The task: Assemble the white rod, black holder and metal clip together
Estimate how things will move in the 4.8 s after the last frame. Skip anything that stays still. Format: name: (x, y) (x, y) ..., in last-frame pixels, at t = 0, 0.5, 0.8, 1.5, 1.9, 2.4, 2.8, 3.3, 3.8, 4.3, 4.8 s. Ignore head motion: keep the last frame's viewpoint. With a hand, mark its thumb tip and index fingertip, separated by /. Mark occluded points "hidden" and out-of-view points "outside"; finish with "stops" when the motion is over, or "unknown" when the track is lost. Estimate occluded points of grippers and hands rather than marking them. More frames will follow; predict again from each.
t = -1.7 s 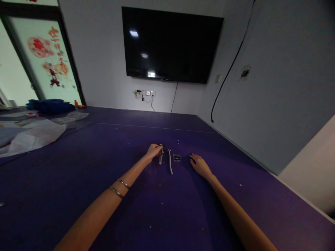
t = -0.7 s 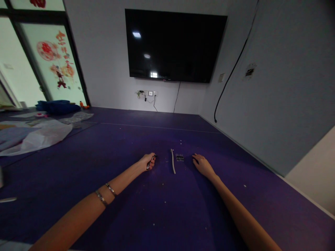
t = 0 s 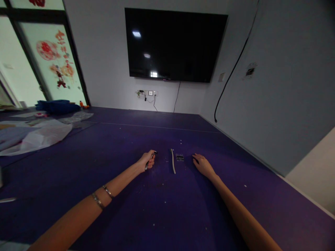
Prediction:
metal razor-style handle with black clip head: (150, 161) (154, 160) (159, 156) (169, 149) stops
white toothbrush-like rod: (173, 162) (173, 162) (173, 161) (184, 140) (187, 140) (183, 142) (182, 142) (181, 143) (181, 142) (180, 145) (182, 143)
left hand: (155, 151)/(154, 157) (157, 150)/(158, 160) (161, 148)/(164, 151) (174, 150)/(171, 149) (173, 151)/(169, 150) stops
right hand: (194, 160)/(192, 156) (180, 153)/(176, 151) (172, 163)/(176, 165) (190, 145)/(187, 148) (196, 142)/(191, 140) (192, 144)/(188, 141) stops

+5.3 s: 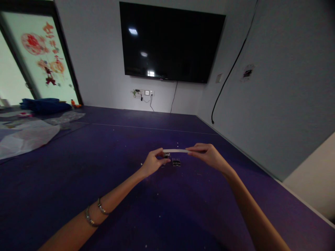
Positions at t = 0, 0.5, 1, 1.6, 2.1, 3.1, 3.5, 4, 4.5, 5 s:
white toothbrush-like rod: (178, 151) (180, 153) (182, 153) (185, 154) (187, 154) (183, 153) (182, 154) (180, 153) (180, 152) (196, 132)
right hand: (190, 153)/(185, 150) (191, 154)/(186, 152) (192, 155)/(187, 152) (194, 156)/(190, 154) (195, 156)/(191, 154) (192, 155)/(188, 152) (192, 155)/(188, 153) (191, 155)/(187, 152) (191, 154)/(187, 152) (198, 138)/(194, 131)

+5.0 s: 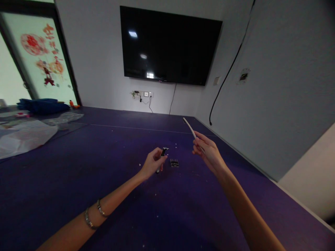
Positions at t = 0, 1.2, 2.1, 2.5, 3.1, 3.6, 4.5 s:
white toothbrush-like rod: (193, 133) (182, 166) (181, 169) (180, 170) (181, 170) (180, 171) (177, 177)
left hand: (167, 156)/(163, 157) (164, 154)/(167, 154) (164, 154)/(167, 154) (164, 155)/(167, 155) (165, 156)/(167, 156) (168, 161)/(169, 160) (170, 162)/(169, 162)
right hand: (195, 139)/(192, 132) (183, 172)/(178, 159) (181, 175)/(179, 161) (181, 175)/(179, 161) (180, 177)/(179, 162) (179, 176)/(179, 163) (176, 181)/(176, 168)

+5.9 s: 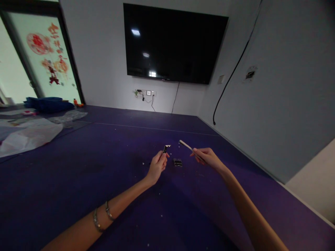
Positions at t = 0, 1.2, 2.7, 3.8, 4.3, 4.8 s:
metal razor-style handle with black clip head: (164, 153) (171, 160) (170, 164) (167, 155) stops
white toothbrush-like rod: (192, 149) (191, 156) (188, 160) (186, 168) (174, 170) (177, 163)
left hand: (167, 153)/(168, 158) (174, 158)/(175, 165) (172, 158)/(172, 169) (170, 156)/(169, 161) (171, 156)/(169, 162) (173, 157)/(170, 163)
right hand: (194, 149)/(191, 157) (194, 158)/(193, 164) (191, 163)/(186, 161) (184, 166)/(182, 168) (174, 167)/(172, 172) (175, 165)/(174, 171)

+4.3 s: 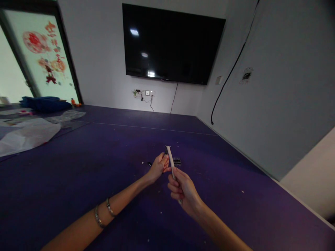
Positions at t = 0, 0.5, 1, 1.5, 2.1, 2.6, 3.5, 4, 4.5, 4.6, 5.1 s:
white toothbrush-like rod: (173, 168) (175, 161) (171, 168) (172, 168) (174, 167) (174, 166) (187, 140) (184, 155) (187, 153) (185, 153) (180, 155)
right hand: (173, 165)/(171, 170) (174, 163)/(173, 169) (172, 165)/(170, 171) (172, 166)/(169, 172) (173, 166)/(172, 172) (173, 165)/(172, 171) (189, 140)/(188, 148) (185, 152)/(192, 160) (186, 150)/(193, 158) (185, 150)/(191, 158) (183, 152)/(188, 160)

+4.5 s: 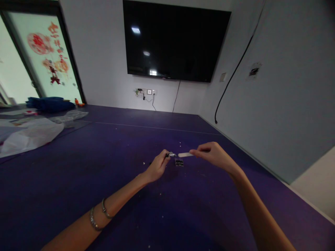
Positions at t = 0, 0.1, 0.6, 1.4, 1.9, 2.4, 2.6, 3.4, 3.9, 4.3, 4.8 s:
metal razor-style handle with black clip head: (169, 155) (170, 156) (169, 157) (169, 156) (168, 155) (168, 155) (166, 153) (170, 169) stops
white toothbrush-like rod: (191, 154) (189, 154) (184, 156) (182, 158) (184, 153) (187, 153) (187, 155) (180, 154) stops
left hand: (171, 157)/(171, 160) (171, 158)/(171, 161) (172, 158)/(172, 161) (171, 158)/(171, 161) (171, 157)/(170, 160) (171, 158)/(170, 161) (170, 156)/(169, 159) (175, 165)/(174, 167) stops
right hand: (190, 152)/(197, 160) (189, 152)/(195, 160) (186, 153)/(192, 161) (183, 156)/(189, 163) (185, 153)/(190, 161) (187, 153)/(192, 160) (188, 153)/(193, 161) (180, 152)/(184, 160) stops

